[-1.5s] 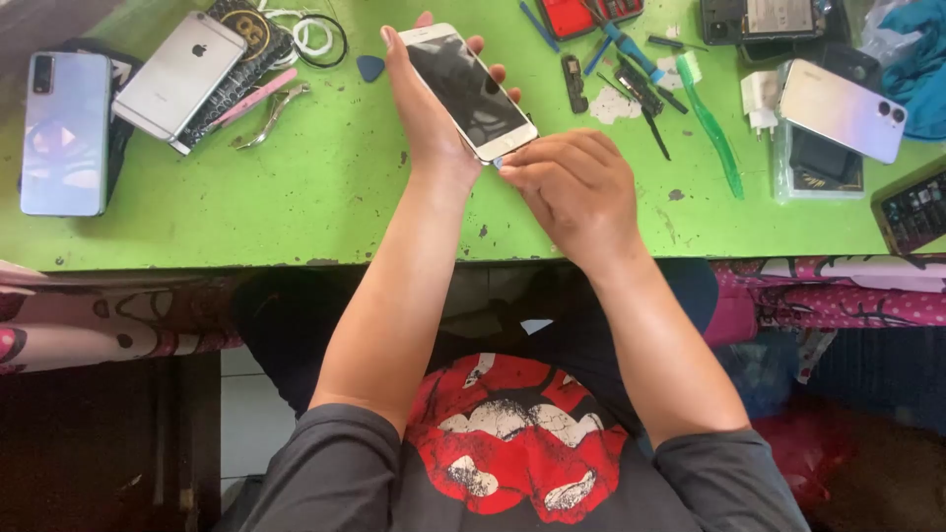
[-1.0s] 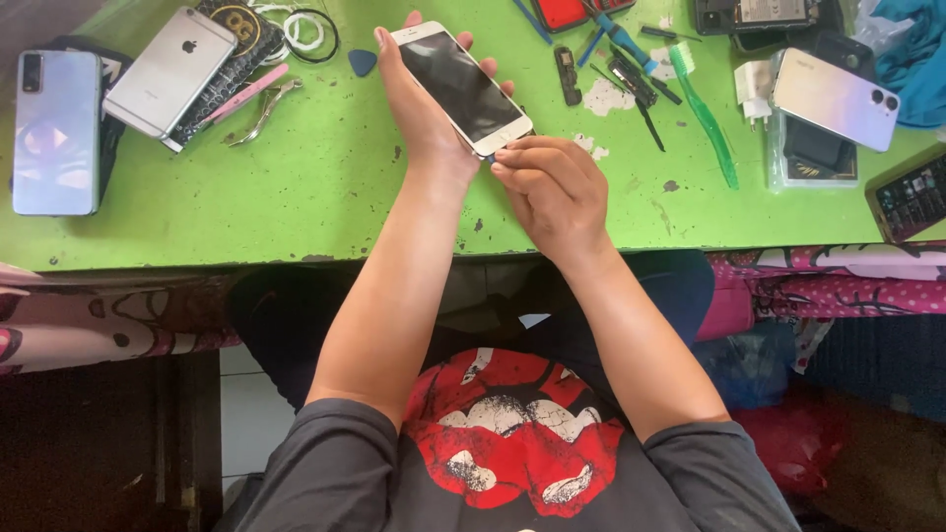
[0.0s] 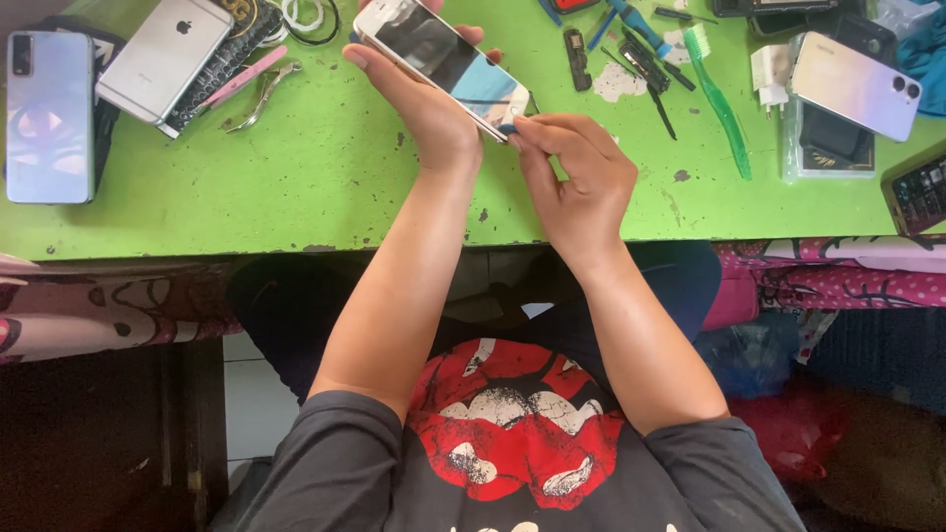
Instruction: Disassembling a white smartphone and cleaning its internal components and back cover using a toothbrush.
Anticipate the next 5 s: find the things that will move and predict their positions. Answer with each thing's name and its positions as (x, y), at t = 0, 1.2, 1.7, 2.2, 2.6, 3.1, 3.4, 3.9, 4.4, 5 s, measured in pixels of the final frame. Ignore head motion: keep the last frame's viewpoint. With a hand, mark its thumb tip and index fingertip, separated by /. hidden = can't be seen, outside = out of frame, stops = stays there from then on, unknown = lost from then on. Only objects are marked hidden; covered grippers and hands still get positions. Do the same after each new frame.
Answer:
white smartphone: (442, 62) (447, 56) (466, 52) (469, 53) (466, 48) (473, 76) (466, 107) stops
blue pry pick: (507, 129) (508, 119) (525, 108) (522, 109) (534, 91) hidden hidden hidden hidden hidden
left hand: (348, 56)/(425, 3) (374, 51)/(423, 11) (409, 49)/(476, 24) (402, 39)/outside (406, 37)/outside (425, 42)/(399, 4) (463, 88)/(397, 58) (469, 103)/(399, 68) (472, 104)/(406, 73) (462, 104)/(401, 78)
right hand: (517, 138)/(519, 125) (514, 129)/(520, 132) (534, 112)/(537, 112) (522, 111)/(521, 122) (532, 92)/(548, 81) (537, 108)/(530, 108) (528, 130)/(526, 146) (530, 127)/(531, 126) (520, 116)/(521, 129) (511, 116)/(509, 147)

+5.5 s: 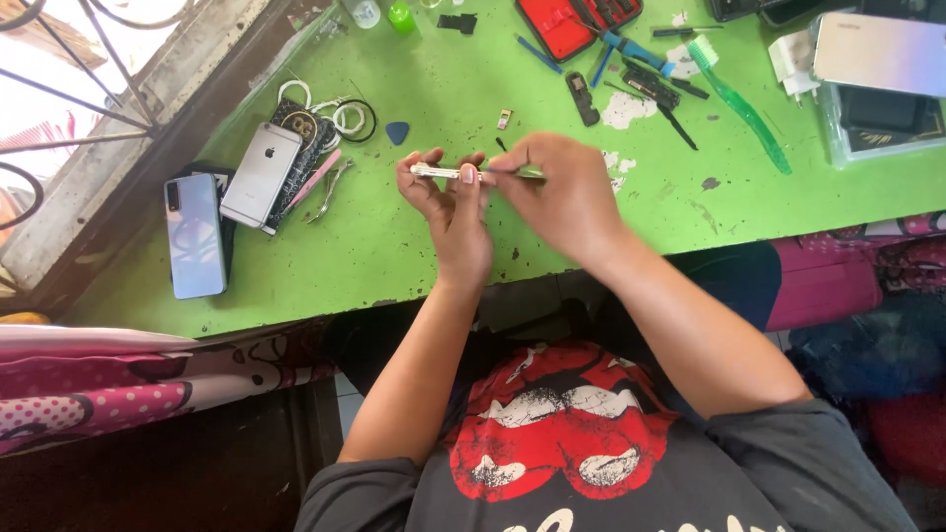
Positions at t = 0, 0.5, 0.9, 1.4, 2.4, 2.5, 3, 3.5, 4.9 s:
white smartphone: (476, 174) (484, 173) (494, 188) (499, 210) (486, 210) (484, 210) (475, 212) (468, 216) (452, 222)
blue pry pick: hidden (587, 135) (578, 180) (569, 224) hidden hidden hidden (607, 147) (607, 147)
thin metal spudger: (544, 153) (544, 153) (544, 153) (544, 153) (544, 153) (544, 153) (547, 150) (566, 160) (566, 160)
left hand: (472, 172)/(425, 158) (476, 176)/(421, 162) (509, 215)/(450, 196) (497, 247)/(467, 193) (471, 254)/(418, 178) (471, 254)/(413, 191) (468, 256)/(420, 200) (460, 251)/(414, 203) (469, 251)/(400, 181)
right hand: (506, 165)/(501, 171) (572, 130)/(579, 133) (554, 179)/(553, 189) (529, 219)/(551, 190) (607, 151)/(591, 125) (595, 156)/(591, 129) (584, 166)/(592, 169) (526, 187)/(507, 180) (417, 278)/(409, 191)

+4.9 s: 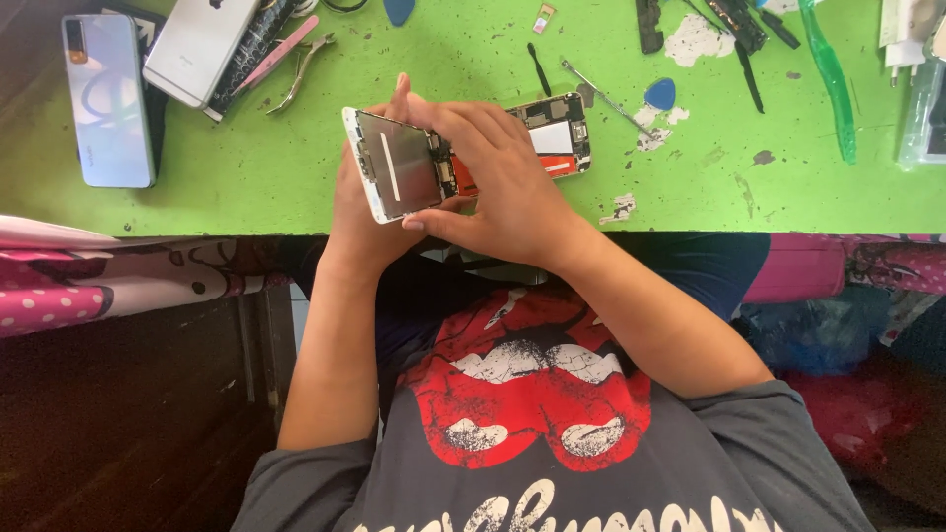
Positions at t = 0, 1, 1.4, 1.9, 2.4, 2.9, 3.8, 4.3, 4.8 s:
white smartphone: (458, 155) (464, 157) (458, 153) (491, 151) (495, 154) (500, 157) (535, 179) (548, 195) (537, 169)
left hand: (468, 191)/(398, 87) (463, 177)/(401, 80) (473, 195)/(403, 79) (474, 198)/(420, 93) (474, 198)/(434, 144) (483, 210)/(444, 132) (504, 210)/(473, 146) (516, 234)/(463, 130) (454, 165)/(465, 109)
right hand: (405, 221)/(411, 106) (409, 230)/(397, 111) (444, 217)/(465, 84) (520, 194)/(564, 96) (515, 202)/(573, 100) (514, 201)/(567, 106) (615, 182)/(617, 147) (618, 196)/(626, 187) (589, 172)/(661, 107)

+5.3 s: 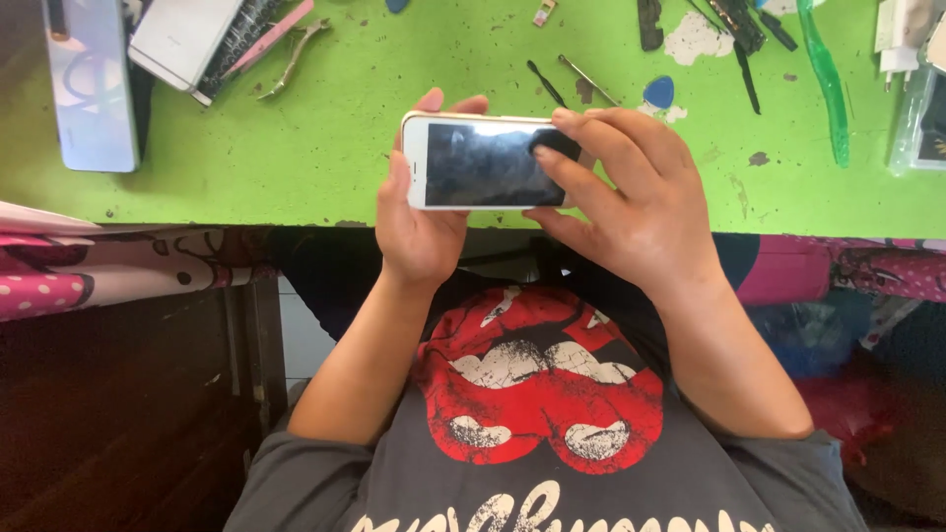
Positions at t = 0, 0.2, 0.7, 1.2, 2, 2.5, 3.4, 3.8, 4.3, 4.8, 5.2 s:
white smartphone: (495, 163) (502, 138) (532, 127) (538, 132) (536, 140) (530, 144) (537, 156) (538, 165) (554, 147) (548, 140) (546, 136)
left hand: (394, 151)/(441, 98) (412, 119)/(457, 91) (436, 88)/(483, 96) (435, 94)/(514, 77) (439, 103)/(525, 87) (429, 107)/(525, 96) (502, 167)/(523, 152) (500, 171)/(520, 156) (542, 141)/(546, 134) (539, 135)/(532, 129) (549, 133)/(534, 128)
right hand: (527, 196)/(545, 153) (537, 158)/(551, 132) (571, 130)/(563, 123) (581, 134)/(569, 127) (577, 152)/(565, 141) (566, 149)/(550, 148) (568, 187)/(633, 96) (577, 160)/(593, 148) (573, 150)/(588, 141) (576, 142)/(578, 134) (587, 135)/(579, 128)

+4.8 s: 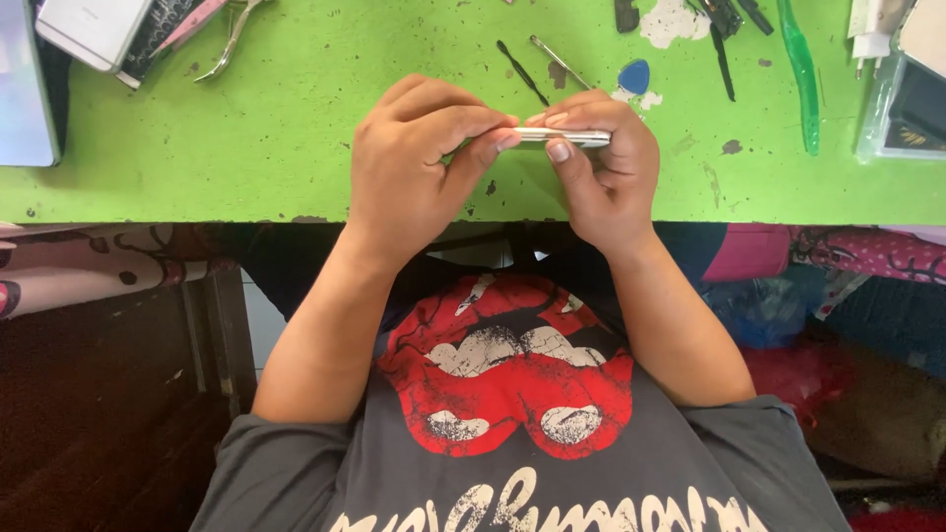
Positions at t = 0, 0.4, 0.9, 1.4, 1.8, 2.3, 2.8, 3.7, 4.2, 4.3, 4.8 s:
white smartphone: (523, 136) (522, 131) (524, 130) (518, 130) (519, 129) (551, 125) (489, 56) (538, 119) (547, 126) (563, 122) (576, 138)
left hand: (514, 133)/(506, 125) (525, 130)/(509, 123) (521, 129)/(513, 117) (502, 133)/(486, 111) (473, 122)/(467, 115) (551, 122)/(530, 112) (455, 96)/(454, 70) (565, 125)/(562, 108) (570, 128)/(560, 116) (552, 122)/(533, 82) (559, 150)/(568, 131)
right hand: (553, 139)/(555, 130) (564, 131)/(556, 122) (568, 131)/(559, 118) (578, 129)/(567, 118) (583, 126)/(574, 117) (610, 121)/(576, 108) (548, 144)/(531, 125) (579, 137)/(569, 114) (589, 136)/(573, 119) (611, 130)/(604, 118) (595, 139)/(620, 132)

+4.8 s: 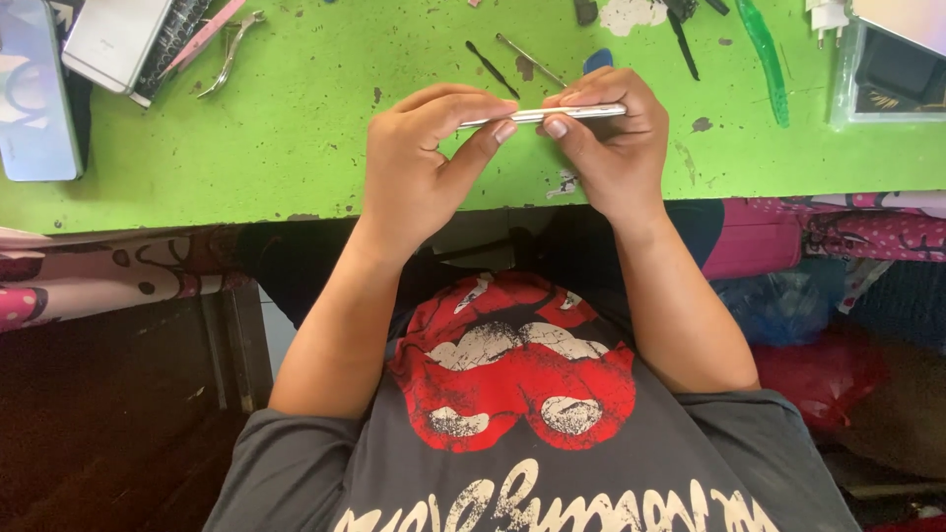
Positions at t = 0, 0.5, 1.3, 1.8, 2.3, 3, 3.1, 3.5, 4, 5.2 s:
white smartphone: (529, 115) (534, 117) (474, 111) (478, 117) (486, 111) (510, 114) (518, 112) stops
left hand: (512, 126)/(517, 107) (520, 122)/(519, 112) (441, 117)/(450, 102) (461, 118)/(468, 105) (440, 120)/(462, 85) (493, 123)/(492, 110) (502, 123)/(504, 99) (493, 131)/(498, 110) (519, 124)/(511, 107) (503, 124)/(477, 108)
right hand: (550, 116)/(572, 108) (555, 117)/(575, 111) (504, 108)/(504, 95) (491, 120)/(494, 103) (537, 119)/(539, 111) (535, 116)/(525, 104) (544, 113)/(534, 101) (564, 130)/(540, 81) (559, 115)/(541, 111) (522, 119)/(570, 104)

